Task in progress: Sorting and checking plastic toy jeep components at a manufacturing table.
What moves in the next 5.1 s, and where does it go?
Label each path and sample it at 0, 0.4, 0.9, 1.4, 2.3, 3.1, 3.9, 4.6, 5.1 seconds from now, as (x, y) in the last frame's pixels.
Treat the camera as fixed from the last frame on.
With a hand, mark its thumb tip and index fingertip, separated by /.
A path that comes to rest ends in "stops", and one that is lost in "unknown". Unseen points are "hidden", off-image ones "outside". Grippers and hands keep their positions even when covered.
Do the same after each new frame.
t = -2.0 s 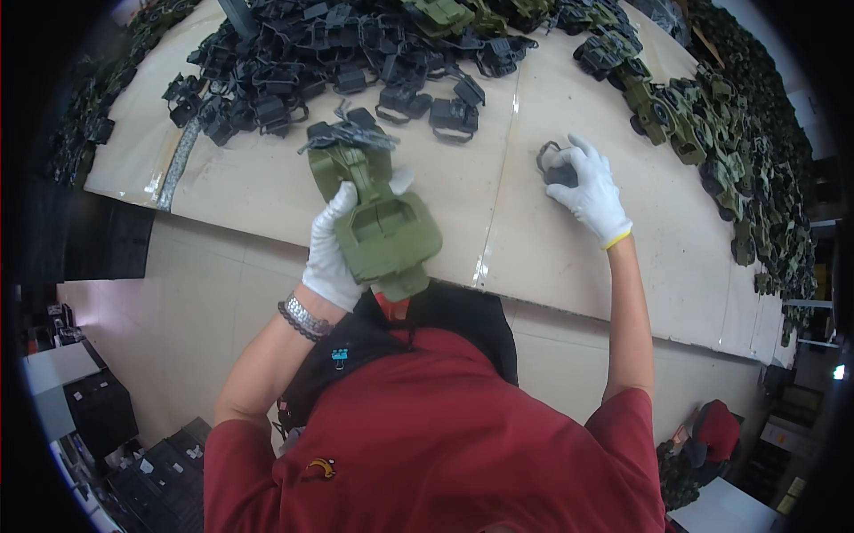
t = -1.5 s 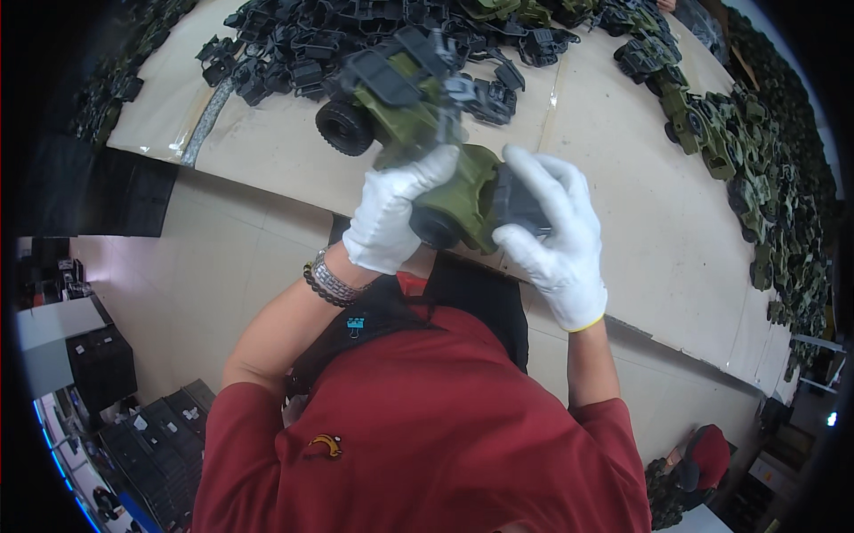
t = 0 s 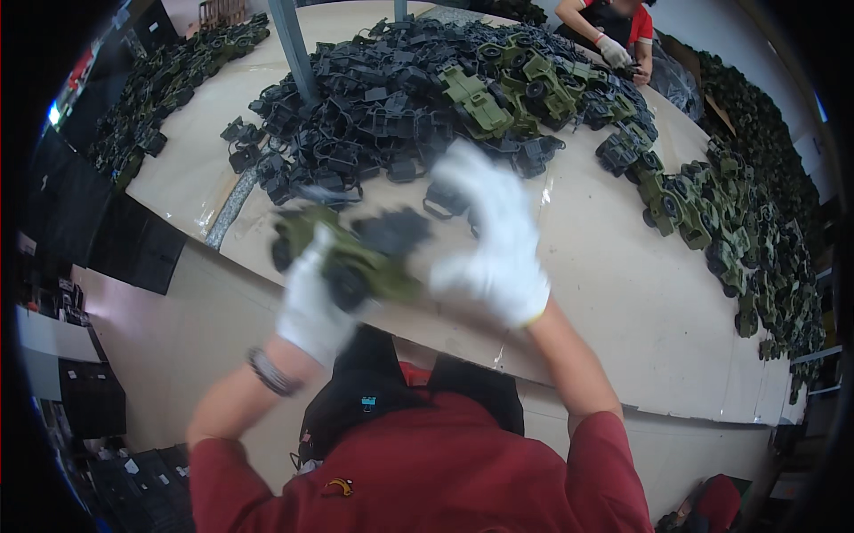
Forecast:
green toy jeep: (474, 100) (473, 84) (458, 218) (382, 269) (406, 265) (403, 270) (187, 71) hidden hidden
black plastic seat part: (503, 194) (503, 194) (504, 190) (506, 187) (496, 312) (483, 321) hidden hidden hidden
green toy jeep: hidden hidden hidden hidden hidden (564, 126) (541, 74) (461, 193) (415, 274)
black plastic seat part: (536, 155) (536, 155) (536, 155) (536, 155) (536, 155) (536, 155) (536, 155) (536, 155) (534, 193)
left hand: (333, 229)/(349, 217) (222, 104)/(238, 105) (418, 242)/(451, 200) (359, 256)/(407, 252) (426, 275)/(437, 261) (408, 268)/(443, 256) (143, 90)/(181, 82) (441, 182)/(472, 178) (388, 256)/(409, 244)
right hand: (424, 251)/(465, 159) (474, 105)/(498, 82) (532, 213)/(480, 219) (503, 186)/(511, 175) (471, 346)/(492, 275) (456, 378)/(482, 269) (533, 76)/(575, 71) (496, 236)/(499, 181) (533, 202)/(537, 174)

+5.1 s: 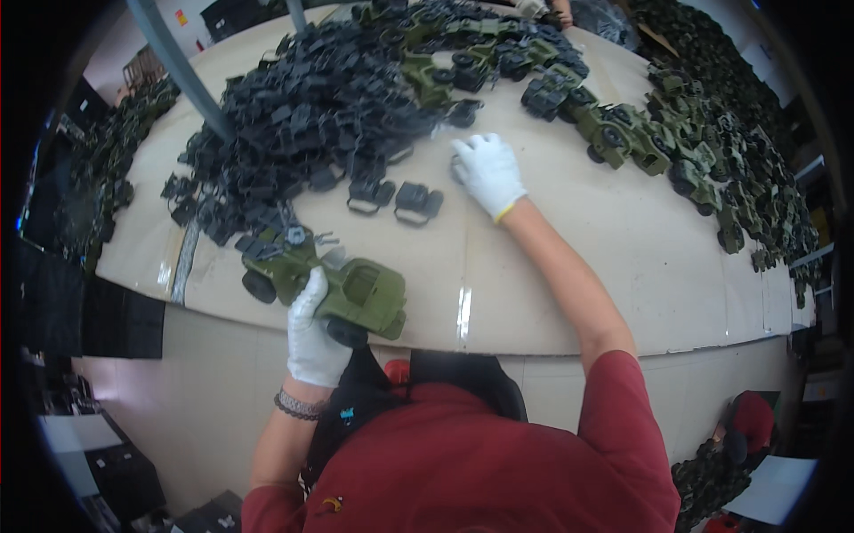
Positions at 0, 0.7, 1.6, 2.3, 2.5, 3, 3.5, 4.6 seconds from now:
green toy jeep: (327, 282) (345, 276) (348, 259) (332, 287) (291, 260) (195, 226) (135, 202) (135, 202)
black plastic seat part: (460, 163) (486, 224) (415, 333) (349, 282) (327, 222) hidden hidden hidden
green toy jeep: hidden hidden hidden (402, 88) (402, 88) (427, 67) (345, 205) (334, 267)
black plastic seat part: hidden hidden hidden hidden hidden hidden (422, 187) (463, 235)
left hand: (313, 271)/(333, 252) (337, 276)/(361, 261) (369, 296)/(372, 273) (312, 278)/(353, 265) (264, 233)/(300, 231) (230, 171)/(241, 163) (323, 187)/(365, 178) (342, 245)/(368, 235)
right hand: (461, 172)/(458, 143) (488, 242)/(479, 199) (409, 364)/(392, 291) (343, 334)/(341, 253) (328, 263)/(329, 169) (427, 75)/(451, 61) (410, 198)/(393, 182) (448, 258)/(441, 210)

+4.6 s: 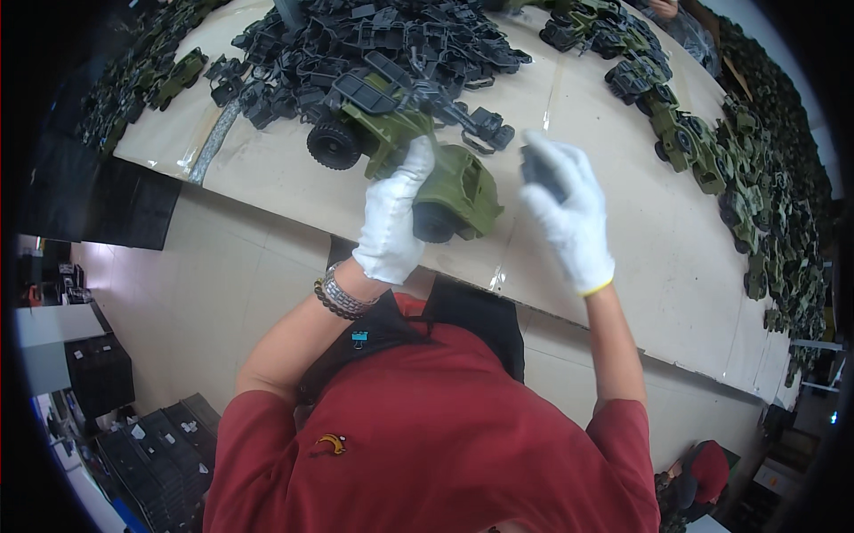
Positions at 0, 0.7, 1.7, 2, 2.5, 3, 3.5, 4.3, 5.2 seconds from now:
green toy jeep: (407, 153) (392, 164) (342, 104) (207, 43) outside hidden hidden hidden hidden
black plastic seat part: (542, 171) (500, 225) (422, 93) (261, 15) hidden hidden hidden hidden hidden
green toy jeep: hidden hidden hidden hidden hidden hidden hidden (604, 18) (576, 70)
green toy jeep: hidden hidden hidden hidden hidden hidden hidden (614, 6) (575, 39)
green toy jeep: hidden hidden hidden hidden hidden (528, 12) (547, 56) (579, 85) (559, 98)
green toy jeep: hidden hidden hidden outside outside outside (616, 13) (640, 107) (640, 107)
left hand: (418, 137)/(442, 141) (444, 185)/(431, 156) (349, 105)/(404, 84) (187, 28)/(223, 26) (306, 31)/(296, 2) outside (588, 46)/(565, 13) (606, 120)/(614, 97) (551, 67)/(550, 40)
right hand: (519, 189)/(527, 139) (468, 251)/(499, 176) (366, 157)/(389, 65) outside outside outside (609, 25)/(619, 31) (655, 39)/(653, 32) (608, 55)/(609, 39)

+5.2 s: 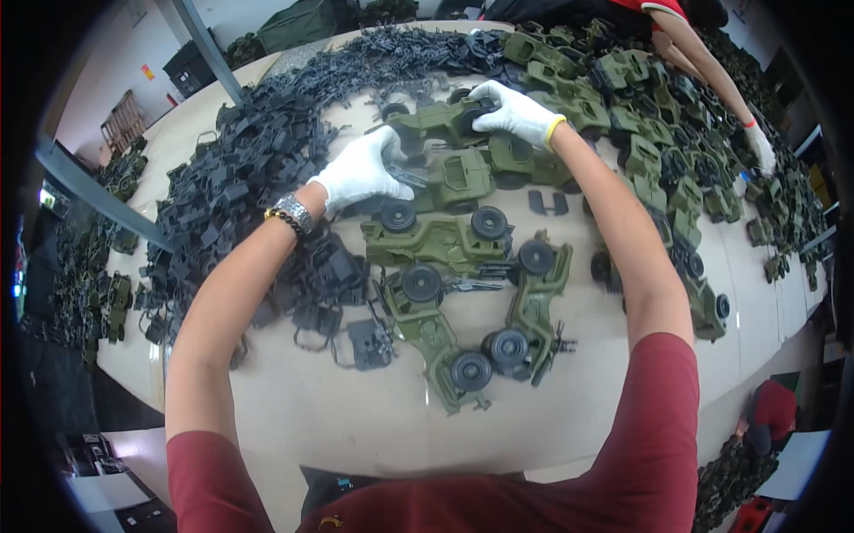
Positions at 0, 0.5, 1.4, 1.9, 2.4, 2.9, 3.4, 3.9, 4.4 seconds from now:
green toy jeep: (438, 183) (394, 123) (292, 410) (299, 464) (282, 481) (241, 464) (247, 471) (244, 466) (247, 474)
black plastic seat part: (366, 344) (366, 344) (366, 344) (366, 344) (366, 344) (348, 339) (349, 380) (332, 449) (335, 464)
green toy jeep: (434, 124) (533, 73) (604, 355) stops
left hand: (411, 194)/(398, 156) (355, 152)/(328, 106) (268, 427)/(268, 379) (324, 482)/(238, 428) (217, 511)/(164, 403) (227, 459)/(242, 429) (238, 465)/(250, 436) (259, 460)/(262, 434) (271, 471)/(269, 442)
right hand: (475, 125)/(471, 99) (563, 106)/(596, 72) (609, 378)/(669, 345) (341, 470)/(314, 401) (330, 461)/(314, 435) (336, 373)/(337, 332) (366, 404)/(325, 374) (325, 481)/(282, 444) (326, 503)/(290, 455)

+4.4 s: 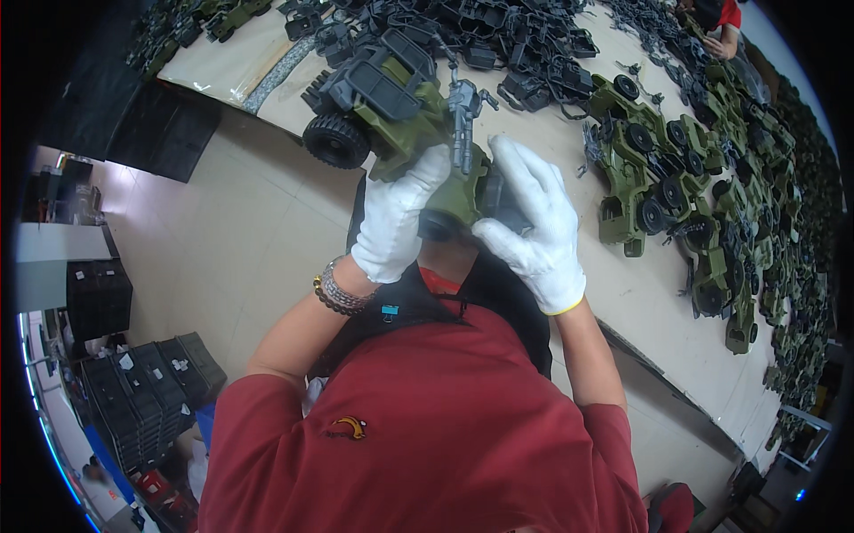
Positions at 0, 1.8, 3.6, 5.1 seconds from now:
green toy jeep: (627, 187) (637, 183) (457, 153) outside
black plastic seat part: hidden hidden (583, 192) outside
left hand: (439, 156)/(441, 137) outside (471, 142)/(489, 147) outside
right hand: (472, 230)/(495, 145) (613, 211)/(647, 193) (553, 206)/(578, 160) (632, 130)/(669, 97)

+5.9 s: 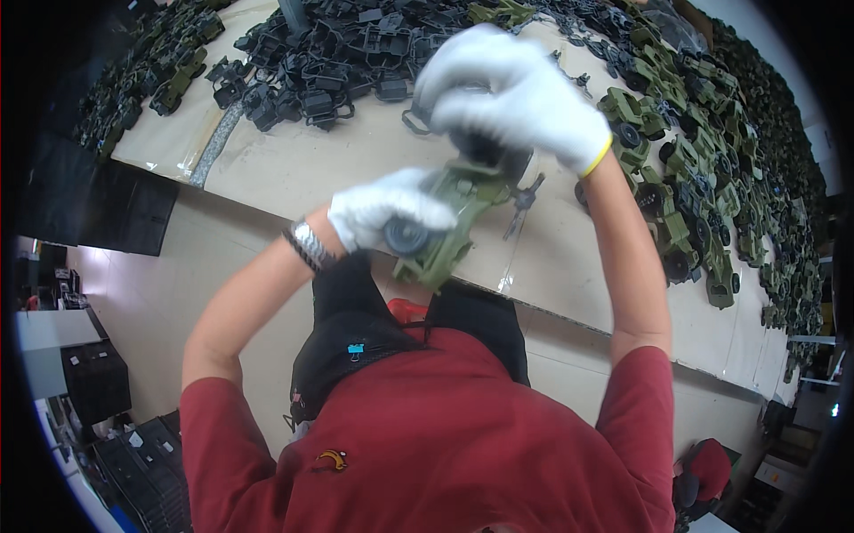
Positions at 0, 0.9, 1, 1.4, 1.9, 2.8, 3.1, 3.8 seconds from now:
green toy jeep: (460, 200) (374, 194) (373, 187) (376, 184) (374, 180) (385, 224) (376, 210) hidden
black plastic seat part: (485, 132) (503, 188) (495, 182) (465, 223) (469, 232) (455, 221) (427, 204) hidden
left hand: (451, 212)/(477, 174) (367, 179)/(396, 170) (379, 181)/(405, 172) (396, 188)/(411, 173) (406, 198)/(412, 173) (373, 199)/(430, 204) (366, 176)/(395, 183) (435, 169)/(439, 125)
right hand: (466, 97)/(456, 83) (503, 181)/(508, 143) (485, 197)/(495, 152) (450, 248)/(441, 175) (440, 272)/(445, 188) (398, 292)/(440, 202) (433, 277)/(477, 170) (596, 184)/(617, 173)

